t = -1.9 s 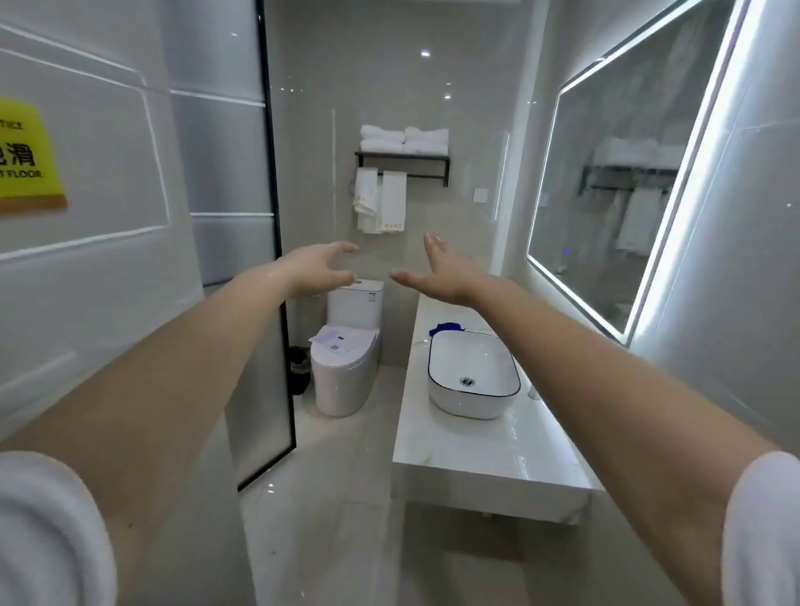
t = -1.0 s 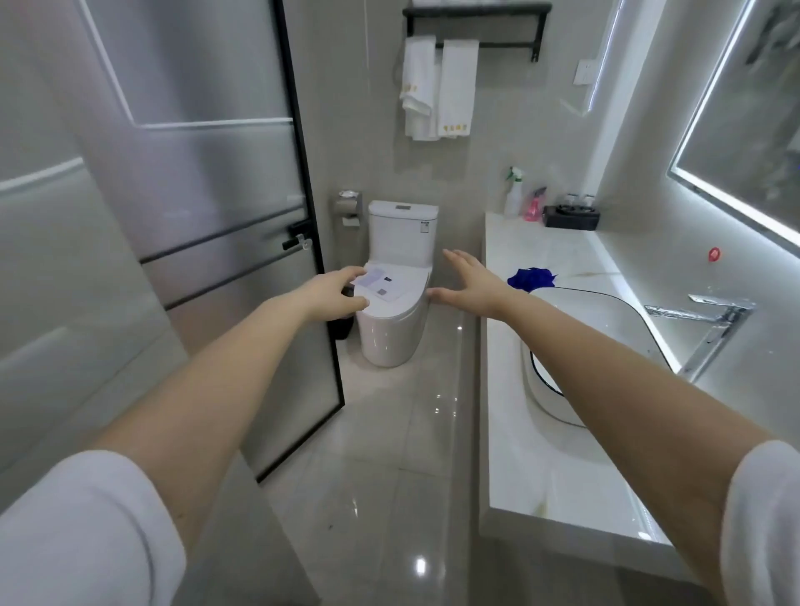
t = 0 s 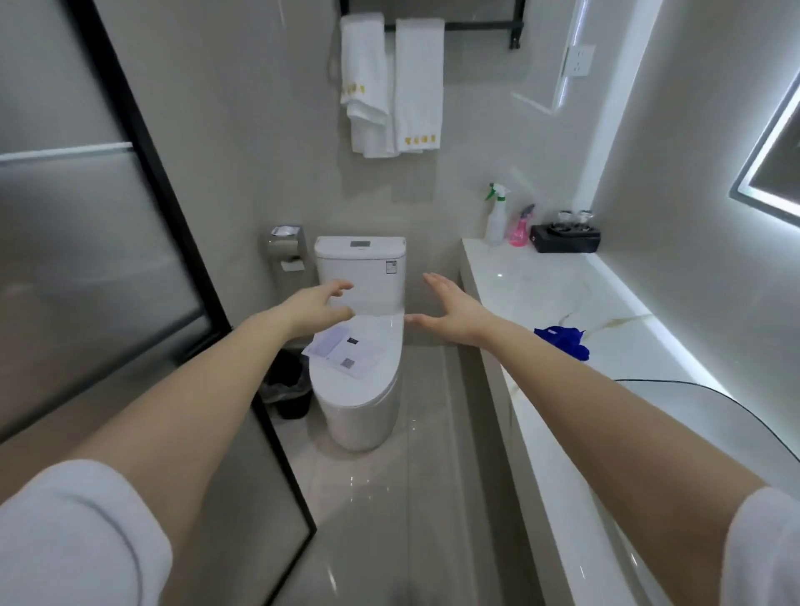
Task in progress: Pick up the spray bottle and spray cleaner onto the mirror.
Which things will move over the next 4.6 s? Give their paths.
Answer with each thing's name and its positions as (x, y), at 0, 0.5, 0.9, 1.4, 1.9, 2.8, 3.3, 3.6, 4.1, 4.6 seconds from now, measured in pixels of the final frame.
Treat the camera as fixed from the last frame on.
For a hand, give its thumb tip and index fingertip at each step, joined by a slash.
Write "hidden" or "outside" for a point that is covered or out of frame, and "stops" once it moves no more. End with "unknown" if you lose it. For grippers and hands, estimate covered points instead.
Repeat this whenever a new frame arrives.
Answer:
left hand: (353, 311)/(352, 283) (428, 233)/(428, 217) (468, 216)/(467, 206) (522, 173)/(531, 164) (596, 201)/(619, 190) (690, 244)/(720, 239) (596, 196)/(609, 194) (556, 196)/(566, 195) (519, 210)/(523, 209) (495, 210)/(497, 210)
right hand: (405, 316)/(426, 271) (457, 233)/(472, 208) (487, 215)/(502, 197) (543, 175)/(573, 158) (607, 208)/(654, 197) (714, 266)/(772, 260) (612, 203)/(638, 202) (567, 197)/(586, 194) (533, 202)/(546, 196) (497, 201)/(509, 195)

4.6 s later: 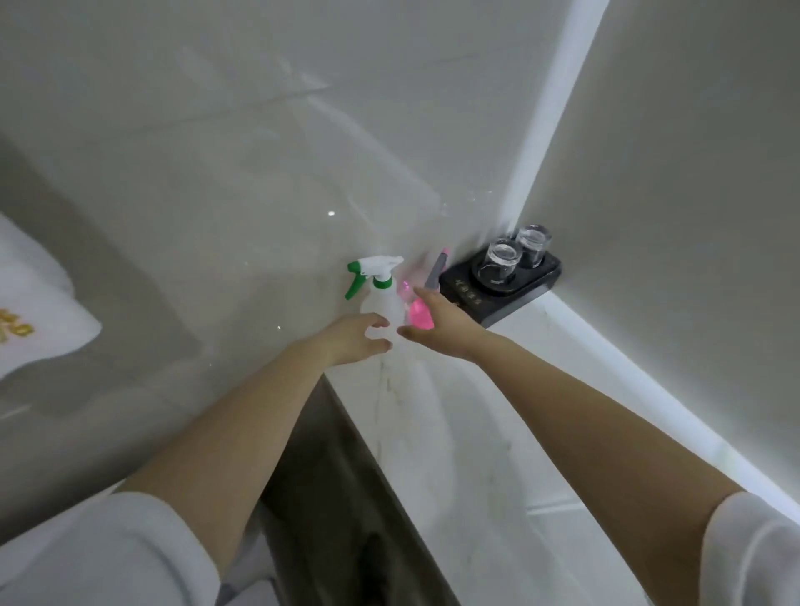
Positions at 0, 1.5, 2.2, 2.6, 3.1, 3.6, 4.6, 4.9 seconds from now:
white spray bottle with green trigger: (382, 305) (381, 316) (540, 322) outside outside hidden hidden hidden
left hand: (392, 342)/(387, 321) (370, 287)/(371, 278) (564, 273)/(559, 255) outside unknown
right hand: (396, 331)/(409, 285) (374, 292)/(388, 281) (566, 279)/(574, 271) outside unknown

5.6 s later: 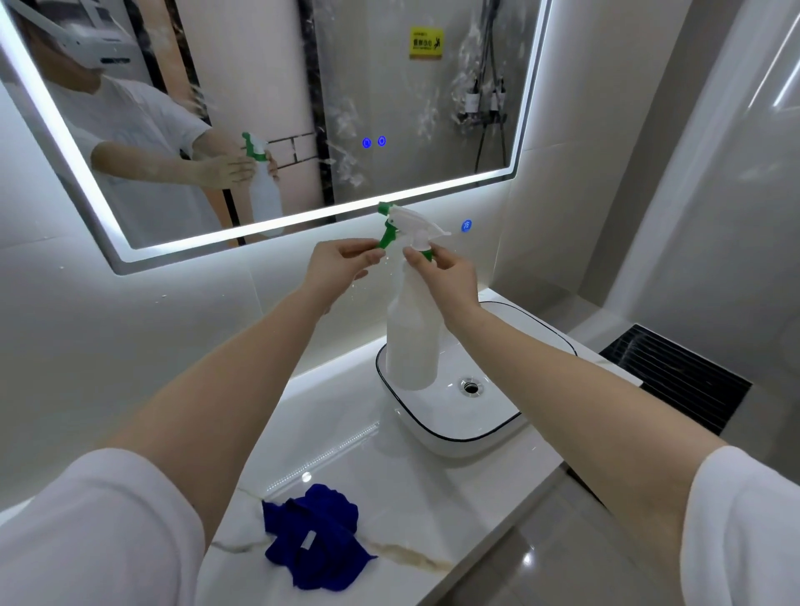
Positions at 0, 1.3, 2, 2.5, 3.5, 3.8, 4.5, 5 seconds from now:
white spray bottle with green trigger: (414, 312) (345, 259) (248, 189) (90, 15) outside outside outside outside
left hand: (383, 252)/(378, 242) (357, 291)/(333, 245) (265, 255)/(225, 200) (134, 115)/(54, 34) (100, 13)/outside (111, 19)/outside (172, 32)/outside (201, 42)/outside
right hand: (404, 249)/(411, 243) (326, 186)/(362, 174) (221, 108)/(229, 103) outside outside outside outside outside

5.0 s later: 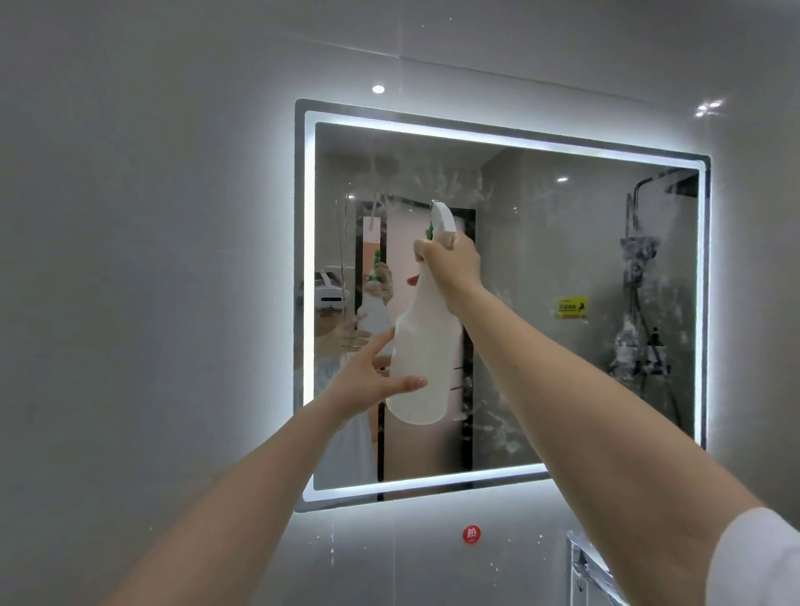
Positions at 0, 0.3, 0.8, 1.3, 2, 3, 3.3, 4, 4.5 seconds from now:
white spray bottle with green trigger: (428, 332) (429, 333) (478, 332) (543, 334) (580, 334) (632, 338) (655, 341) (708, 343) (755, 347)
left hand: (425, 381)/(400, 326) (422, 383)/(401, 328) (481, 380)/(450, 328) (552, 386)/(504, 333) (579, 381)/(537, 331) (629, 384)/(588, 337) (654, 390)/(607, 340) (709, 387)/(667, 342) (754, 389)/(703, 341)
right hand: (416, 253)/(421, 247) (423, 255)/(428, 247) (471, 255)/(478, 254) (538, 262)/(542, 262) (575, 264)/(580, 261) (634, 272)/(637, 269) (658, 277)/(660, 275) (715, 279)/(717, 285) (766, 277)/(768, 278)

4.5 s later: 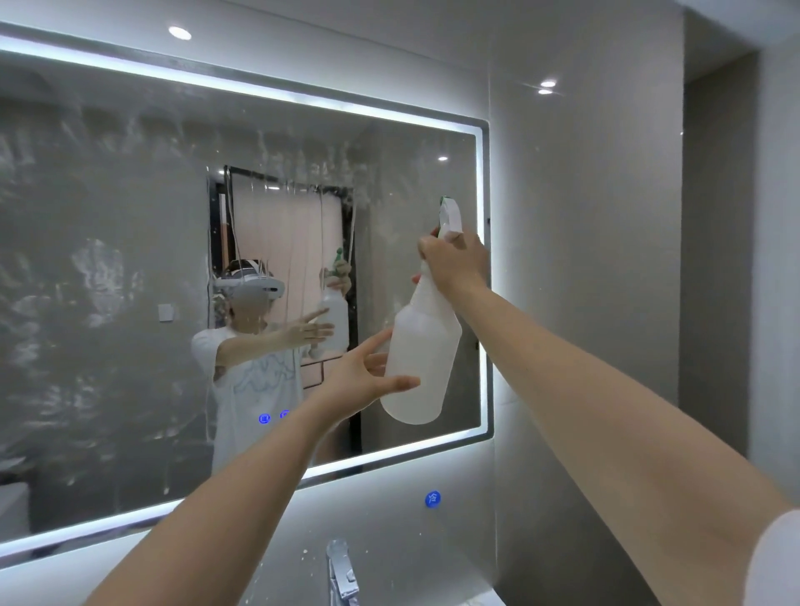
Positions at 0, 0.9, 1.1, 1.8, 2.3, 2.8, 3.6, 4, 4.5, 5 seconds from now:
white spray bottle with green trigger: (426, 329) (466, 332) (474, 341) (476, 387) (453, 396) (368, 397) (242, 403) (197, 409) (63, 443) outside
left hand: (419, 379)/(398, 325) (460, 383)/(437, 326) (468, 390)/(444, 332) (470, 443)/(452, 384) (453, 453)/(432, 392) (360, 458)/(343, 403) (235, 469)/(216, 408) (191, 477)/(173, 413) (47, 528)/(32, 456) outside
right hand: (429, 246)/(429, 247) (473, 247)/(475, 243) (480, 254)/(482, 248) (479, 306)/(480, 302) (455, 323)/(456, 319) (367, 322)/(370, 322) (229, 323)/(230, 317) (192, 319)/(187, 315) (42, 344)/(47, 336) outside

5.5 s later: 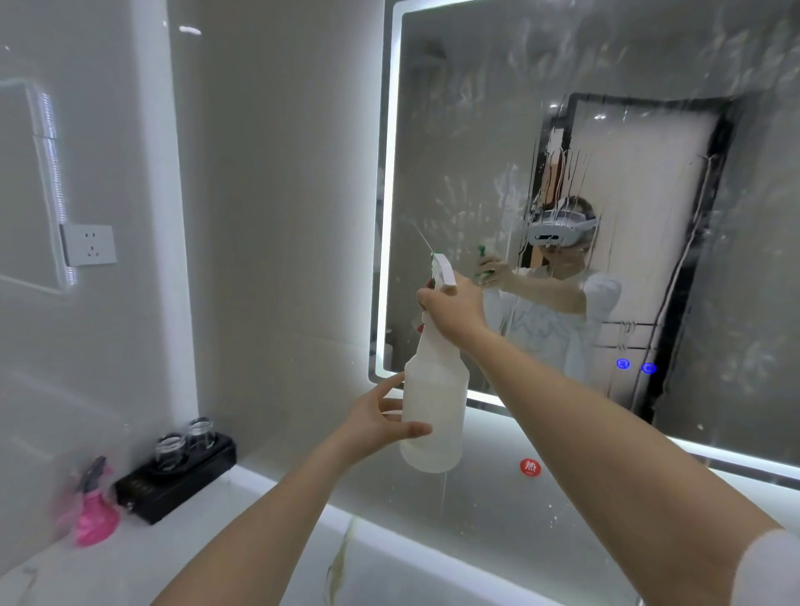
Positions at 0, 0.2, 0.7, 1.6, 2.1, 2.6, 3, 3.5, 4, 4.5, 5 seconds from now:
white spray bottle with green trigger: (436, 377) (433, 381) (465, 377) (573, 390) (585, 385) (585, 391) (706, 421) outside outside outside outside
left hand: (429, 430)/(413, 373) (424, 433)/(410, 377) (452, 429)/(440, 375) (557, 446)/(539, 384) (577, 443)/(550, 380) (568, 449)/(549, 387) (675, 479)/(654, 407) outside outside outside outside
right hand: (426, 299)/(428, 296) (424, 303)/(429, 302) (469, 300)/(474, 297) (583, 311)/(582, 306) (581, 308)/(584, 300) (587, 313)/(590, 307) (709, 326)/(716, 324) outside outside outside outside

